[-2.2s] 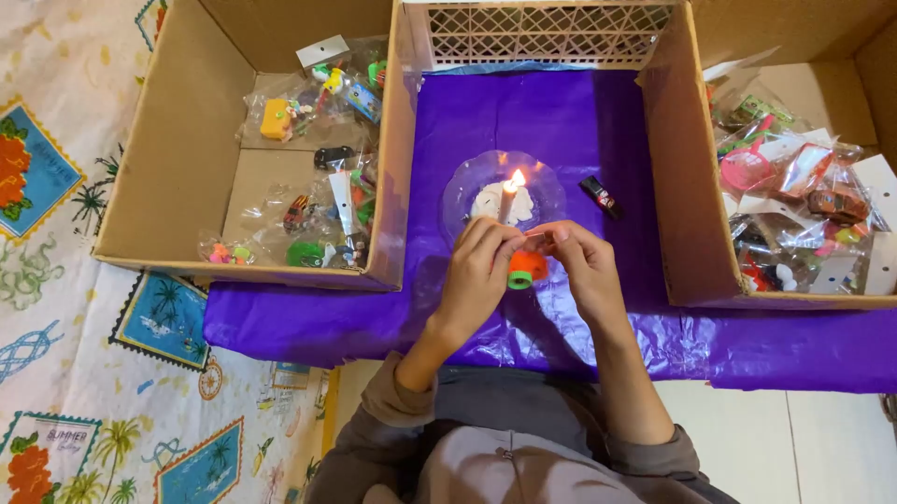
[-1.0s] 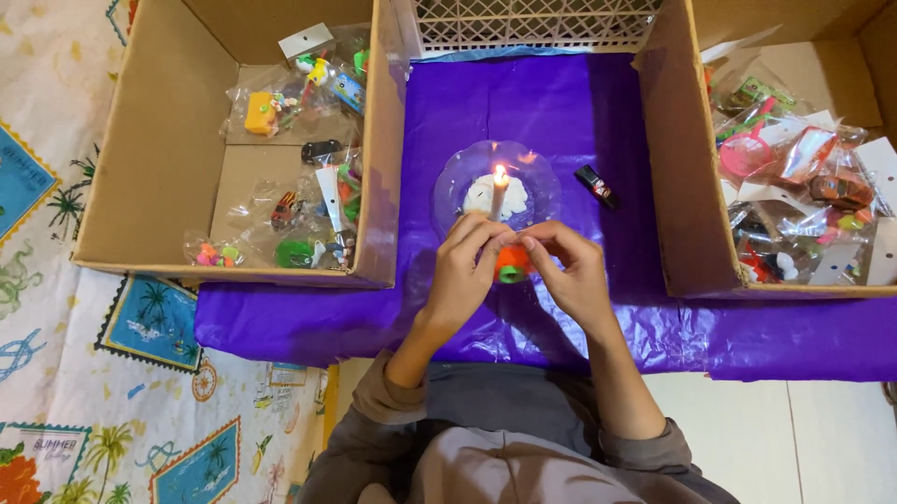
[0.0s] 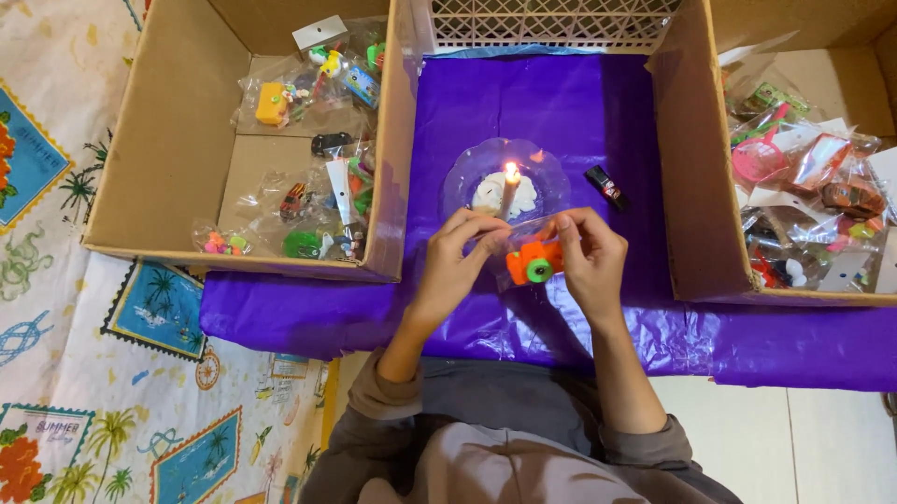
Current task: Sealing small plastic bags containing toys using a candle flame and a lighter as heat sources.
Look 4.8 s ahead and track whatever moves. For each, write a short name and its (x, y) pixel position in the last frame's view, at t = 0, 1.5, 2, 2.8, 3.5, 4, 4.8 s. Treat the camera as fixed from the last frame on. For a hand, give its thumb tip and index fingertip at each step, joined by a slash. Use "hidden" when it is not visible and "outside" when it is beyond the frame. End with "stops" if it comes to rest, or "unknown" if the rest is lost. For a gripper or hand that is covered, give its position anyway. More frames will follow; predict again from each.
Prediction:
clear plastic bag with orange toy camera: (533, 256) (512, 242) (500, 239) (496, 234) stops
left hand: (505, 232)/(509, 227) (464, 210)/(474, 219) (443, 215)/(456, 224) (435, 212)/(449, 222) (435, 211)/(449, 219) (434, 210)/(449, 217) (440, 205)/(452, 212)
right hand: (561, 214)/(548, 229) (552, 205)/(537, 213) (530, 192)/(519, 203) (516, 186)/(509, 199) (516, 185)/(513, 201) stops

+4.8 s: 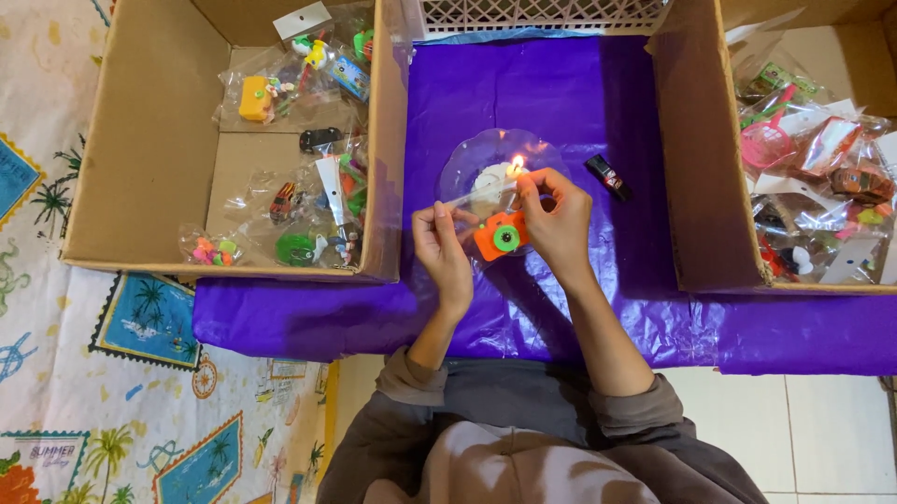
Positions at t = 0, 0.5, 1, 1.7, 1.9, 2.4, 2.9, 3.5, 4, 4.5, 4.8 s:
left hand: (438, 207)/(451, 213) (439, 204)/(453, 213) (446, 198)/(460, 208) (446, 197)/(461, 208) (451, 196)/(467, 205) (458, 204)/(471, 213) (462, 210)/(473, 221) (452, 199)/(464, 210) (441, 189)/(456, 201) (437, 184)/(451, 197) (440, 181)/(453, 197)
right hand: (522, 179)/(517, 195) (525, 179)/(521, 196) (535, 176)/(527, 192) (535, 176)/(528, 192) (540, 179)/(531, 189) (552, 202)/(543, 196) (539, 217)/(539, 207) (536, 203)/(531, 211) (528, 183)/(523, 195) stops

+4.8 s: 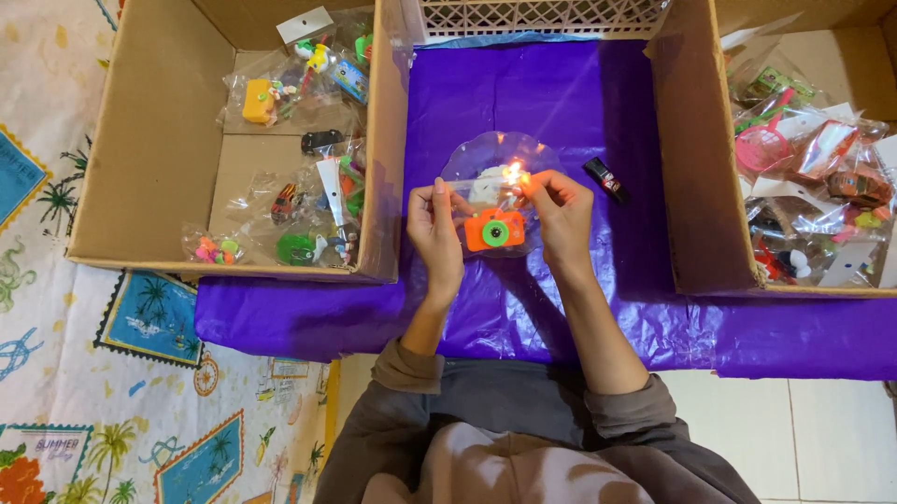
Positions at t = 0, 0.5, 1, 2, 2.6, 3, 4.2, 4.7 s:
clear plastic bag with orange toy camera: (493, 224) (501, 223) (511, 222) (513, 247) (495, 236) (497, 228) (492, 228) (498, 233)
left hand: (437, 183)/(450, 198) (443, 182)/(456, 197) (454, 179)/(467, 194) (470, 212)/(480, 219) (449, 197)/(460, 205) (441, 189)/(455, 200) (433, 188)/(448, 201) (448, 191)/(459, 205)
right hand: (521, 181)/(518, 193) (530, 181)/(523, 192) (542, 182)/(535, 194) (534, 227)/(536, 208) (533, 200)/(525, 202) (530, 185)/(524, 200) (522, 182)/(516, 198) (535, 194)/(528, 204)

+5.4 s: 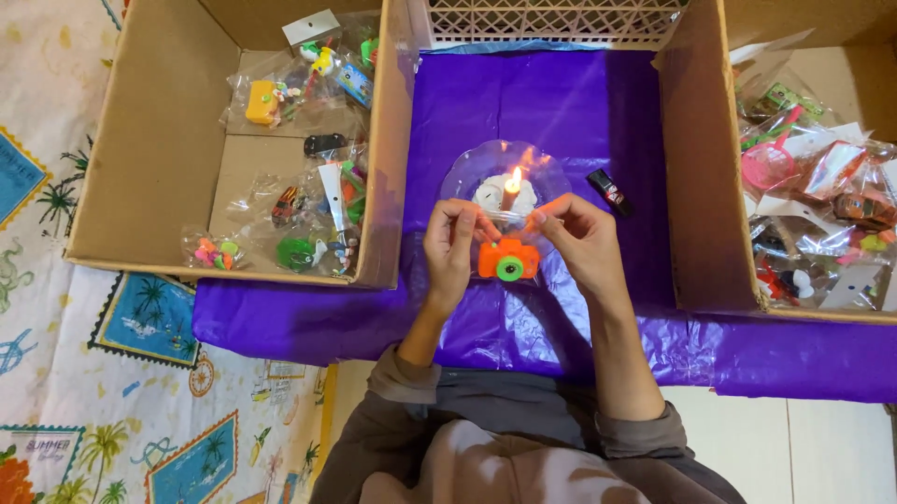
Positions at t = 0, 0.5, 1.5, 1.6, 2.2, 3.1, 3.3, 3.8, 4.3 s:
clear plastic bag with orange toy camera: (507, 253) (501, 238) (502, 227) (503, 226) (505, 227) (515, 228) (510, 227) (509, 227) (518, 228)
left hand: (466, 209)/(475, 218) (467, 188)/(475, 201) (457, 174)/(466, 189) (459, 174)/(467, 190) (461, 174)/(472, 194) (470, 172)/(480, 193) (463, 172)/(474, 194) (465, 172)/(474, 194) (476, 173)/(484, 193)
right hand: (529, 215)/(530, 220) (538, 201)/(532, 210) (535, 178)/(531, 197) (536, 178)/(532, 197) (541, 180)/(538, 201) (547, 179)/(544, 203) (542, 179)/(540, 201) (542, 180)/(540, 202) (554, 182)/(549, 203)

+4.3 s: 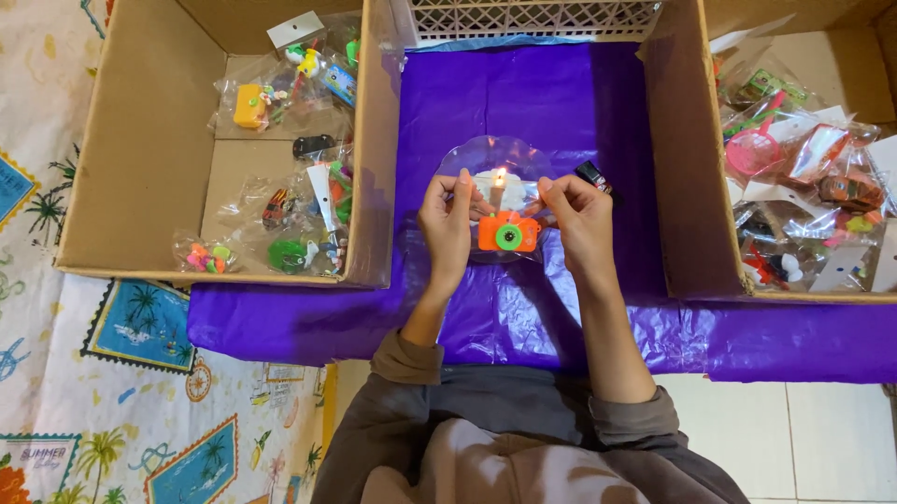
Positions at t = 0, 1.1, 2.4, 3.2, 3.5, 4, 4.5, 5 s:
clear plastic bag with orange toy camera: (507, 227) (499, 251) (493, 263) (491, 243) (493, 237) (494, 232) (497, 232) (504, 234)
left hand: (463, 174)/(472, 194) (468, 204)/(475, 217) (489, 226)/(492, 233) (468, 197)/(471, 203) (466, 190)/(469, 198) (465, 182)/(470, 188) (468, 181)/(472, 187) (475, 183)/(479, 190)
right hand: (541, 180)/(537, 201) (519, 219)/(527, 224) (500, 241)/(502, 193) (522, 213)/(520, 222) (522, 203)/(518, 217) (522, 193)/(519, 208) (522, 192)/(521, 208) (533, 194)/(530, 211)

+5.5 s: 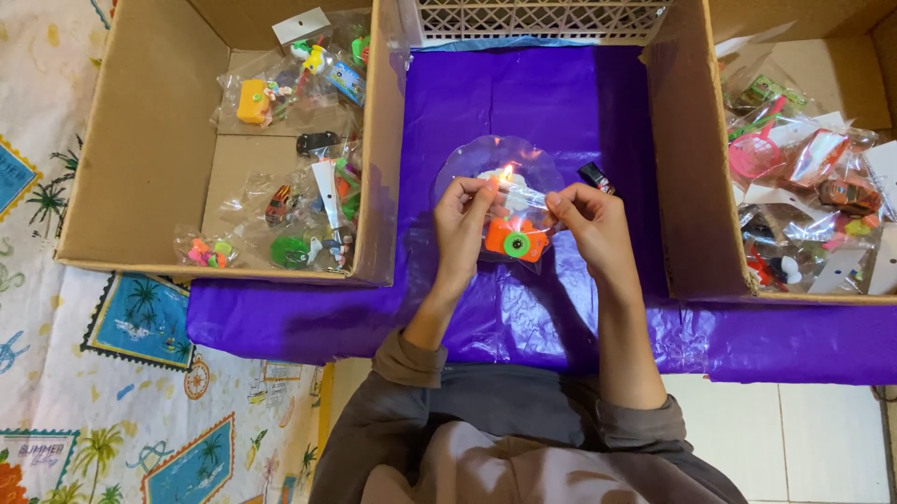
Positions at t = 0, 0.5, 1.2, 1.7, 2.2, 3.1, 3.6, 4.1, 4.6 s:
clear plastic bag with orange toy camera: (517, 234) (518, 244) (518, 269) (517, 269) (520, 267) (520, 259) (505, 252) (498, 243) (500, 239)
left hand: (491, 181)/(493, 188) (496, 193)/(497, 201) (525, 224)/(522, 226) (524, 230)/(524, 229) (527, 236)/(526, 231) (521, 224)/(521, 221) (490, 206)/(494, 208) (479, 190)/(483, 195) (481, 184)/(485, 191)
right hand: (547, 195)/(546, 212) (548, 209)/(547, 224) (523, 237)/(527, 224) (523, 238)/(530, 203) (531, 231)/(539, 204) (523, 226)/(527, 220) (521, 224)/(519, 227) (514, 205)/(512, 219) (514, 198)/(514, 213)

